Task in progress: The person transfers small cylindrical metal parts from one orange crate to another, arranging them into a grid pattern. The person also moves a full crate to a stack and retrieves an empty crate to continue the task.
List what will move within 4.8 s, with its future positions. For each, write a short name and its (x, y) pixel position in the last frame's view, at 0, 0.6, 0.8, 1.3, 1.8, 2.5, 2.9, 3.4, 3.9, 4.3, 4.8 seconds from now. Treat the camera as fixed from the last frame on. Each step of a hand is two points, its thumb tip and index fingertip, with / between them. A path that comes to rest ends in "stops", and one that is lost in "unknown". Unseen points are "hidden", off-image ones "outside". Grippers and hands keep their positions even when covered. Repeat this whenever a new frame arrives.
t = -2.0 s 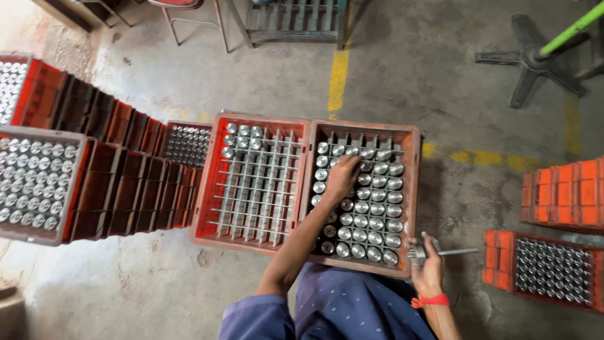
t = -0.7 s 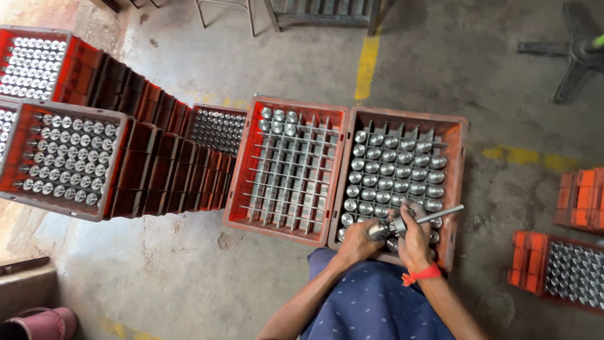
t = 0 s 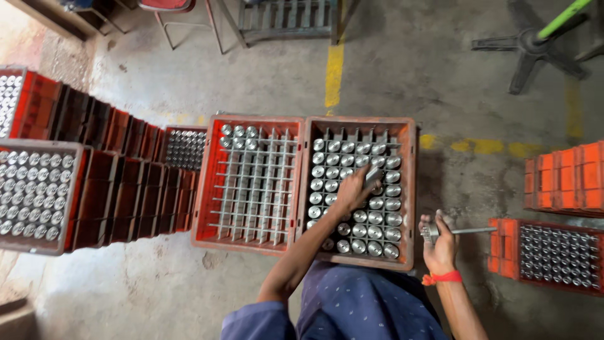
metal gauge tool with long shaft: (440, 231) (430, 247) (417, 246) (392, 251) (372, 221) (426, 230) (403, 240) (390, 244) (374, 238) (365, 222) (417, 224)
small metal cylinder: (373, 178) (391, 149) stops
small metal cylinder: (251, 144) (251, 144) (252, 145) (242, 152) (346, 236) (328, 162) (317, 131) stops
small metal cylinder: (226, 142) (226, 142) (226, 142) (226, 142) (226, 142) (226, 142) (226, 142) (226, 142) (234, 169) (347, 237) (341, 197)
left hand: (381, 184)/(369, 164) (306, 153)/(303, 146) (256, 149)/(241, 134) (247, 155)/(237, 146) (352, 246)/(348, 234) (333, 168)/(323, 151) (311, 149)/(317, 130) (231, 142)/(217, 132) (253, 163)/(249, 162) (353, 248)/(351, 238) (356, 204)/(344, 191)
right hand: (436, 214)/(435, 209) (445, 229)/(430, 229) (420, 228)/(408, 232) (387, 235)/(380, 234) (362, 210)/(363, 204) (420, 213)/(419, 209) (401, 225)/(399, 221) (393, 228)/(383, 232) (367, 226)/(362, 221) (357, 211)/(357, 206) (414, 207)/(413, 203)

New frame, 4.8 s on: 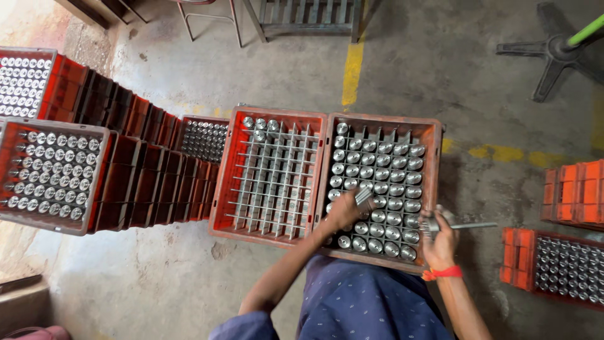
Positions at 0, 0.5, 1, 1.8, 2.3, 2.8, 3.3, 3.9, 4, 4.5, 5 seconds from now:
metal gauge tool with long shaft: (440, 228) (427, 245) (411, 250) (392, 224) (442, 227) (439, 250) (410, 254) (397, 231) (396, 223) (404, 230) (445, 243)
small metal cylinder: (362, 196) (357, 129) stops
small metal cylinder: (260, 136) (260, 136) (261, 138) (370, 236) (373, 200) (372, 130) stops
small metal cylinder: (273, 126) (273, 126) (273, 126) (273, 126) (273, 126) (273, 126) (273, 126) (328, 184) (352, 215) (383, 242) (387, 133)
left hand: (378, 204)/(365, 190) (334, 144)/(337, 128) (269, 133)/(255, 126) (376, 246)/(370, 233) (385, 209)/(370, 190) (351, 142)/(351, 128) (281, 125)/(268, 114) (347, 190)/(343, 192) (361, 220)/(355, 211) (393, 259)/(387, 247) (378, 154)/(387, 121)
right hand: (437, 211)/(437, 206) (429, 229)/(425, 225) (415, 233)/(404, 238) (384, 211)/(384, 206) (437, 211)/(437, 206) (439, 234)/(435, 229) (412, 239)/(400, 243) (388, 219)/(385, 214) (387, 211)/(385, 206) (397, 216)/(394, 210) (443, 228)/(442, 223)

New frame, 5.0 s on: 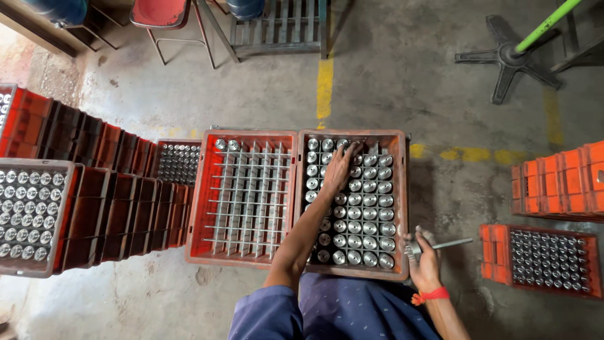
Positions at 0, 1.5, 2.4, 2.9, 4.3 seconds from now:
metal gauge tool with long shaft: (421, 248) (367, 232) (452, 246) (448, 265) (370, 239)
small metal cylinder: (233, 144) (341, 247) (367, 171) (372, 146) (372, 146)
small metal cylinder: (220, 144) (220, 144) (220, 144) (220, 144) (349, 255)
left hand: (350, 167)/(355, 135) (346, 256)/(344, 245) (369, 178)/(361, 161) (300, 159)/(298, 148) (353, 267)/(352, 254)
right hand: (418, 233)/(416, 228) (358, 221)/(357, 217) (453, 227)/(454, 224) (466, 251)/(450, 248) (361, 227)/(360, 222)

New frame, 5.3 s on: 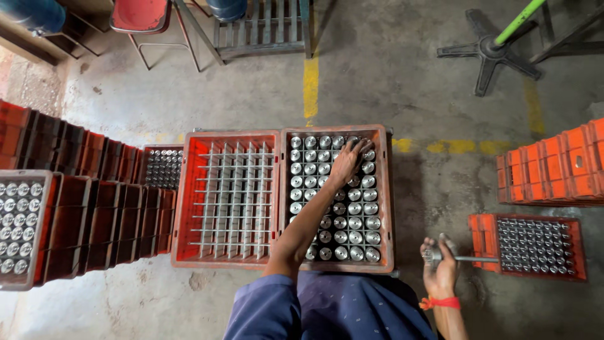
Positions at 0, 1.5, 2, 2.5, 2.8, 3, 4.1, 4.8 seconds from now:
metal gauge tool with long shaft: (444, 257) (347, 279) (340, 265) (430, 276) (455, 242) (447, 239) (439, 245) (544, 296)
worn brownish-orange crate with dividers: (336, 198) (344, 196) (343, 196) (371, 231) (383, 244) (381, 244) (393, 253) (506, 292)
left hand: (365, 156)/(366, 132) (321, 243)/(318, 230) (314, 254)/(320, 245) (398, 294)/(391, 271) (316, 217)/(291, 212) (317, 212)/(296, 215) (308, 242)/(296, 246) (425, 290)/(412, 286)
right hand: (442, 237)/(441, 232) (346, 258)/(339, 263) (331, 243)/(329, 245) (408, 266)/(408, 267) (434, 247)/(434, 240) (429, 244)/(441, 242) (423, 252)/(432, 232) (526, 293)/(533, 288)

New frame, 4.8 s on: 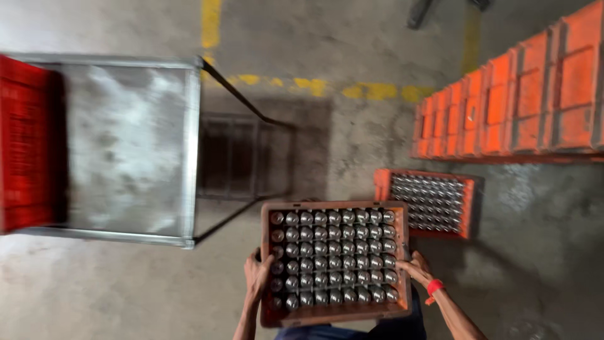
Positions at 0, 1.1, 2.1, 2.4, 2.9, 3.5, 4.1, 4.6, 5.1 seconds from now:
metal gauge tool with long shaft: (408, 259) (479, 218) (364, 256) (272, 221) (105, 168) (69, 153) (217, 160) (236, 160) (240, 159)
worn brownish-orange crate with dividers: (335, 263) (433, 212) (413, 200) stops
bright orange crate with dividers: (26, 146) (26, 146) (26, 146) (26, 146) (26, 146) (12, 131) (156, 134) (170, 133) (173, 130)
left hand: (272, 253)/(267, 248) (398, 196)/(384, 194) (280, 261)/(281, 255) (200, 310)/(207, 304) (118, 290)/(124, 282) outside (93, 178)/(79, 153) (105, 180)/(92, 152) (114, 179)/(98, 151)
right hand: (388, 257)/(403, 250) (463, 215)/(473, 214) (339, 251)/(350, 258) (245, 219)/(256, 233) (59, 153)/(78, 167) (32, 152)/(59, 153) (196, 157)/(219, 156) (216, 156)/(234, 152) (221, 152)/(239, 153)

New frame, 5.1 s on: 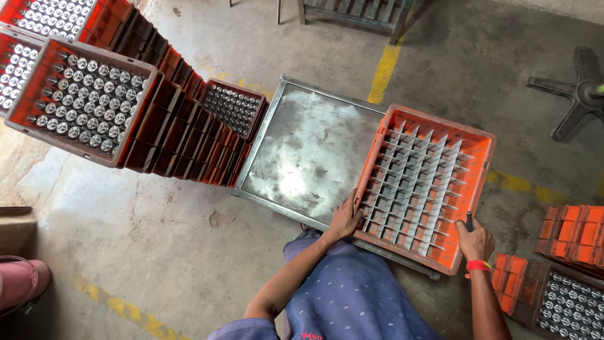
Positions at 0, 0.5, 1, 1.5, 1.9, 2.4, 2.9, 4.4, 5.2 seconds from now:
metal gauge tool with long shaft: (470, 227) (432, 212) (235, 161) (196, 143) (196, 152) (274, 193) (335, 264) (400, 259) (491, 223)
bright orange crate with dividers: (423, 187) (397, 177) (397, 177) (397, 177) (397, 177) (397, 177) (397, 177) (397, 177) (433, 197)
brownish-orange crate of metal cylinders: (83, 100) (83, 100) (83, 100) (93, 99) (98, 108) (170, 139) (262, 196) (317, 158) (323, 156)
left hand: (366, 210)/(355, 183) (263, 196)/(260, 191) (120, 178)/(117, 180) (139, 162)/(136, 168) (131, 165)/(128, 176) (142, 132)/(129, 124) (230, 166)/(229, 162) (354, 128)/(343, 107) (267, 174)/(258, 167)
right hand: (455, 216)/(463, 220) (438, 190)/(428, 196) (221, 144)/(221, 155) (178, 142)/(190, 145) (179, 153)/(182, 156) (255, 203)/(259, 198) (316, 259)/(323, 262) (398, 240)/(383, 244) (461, 222)/(486, 199)

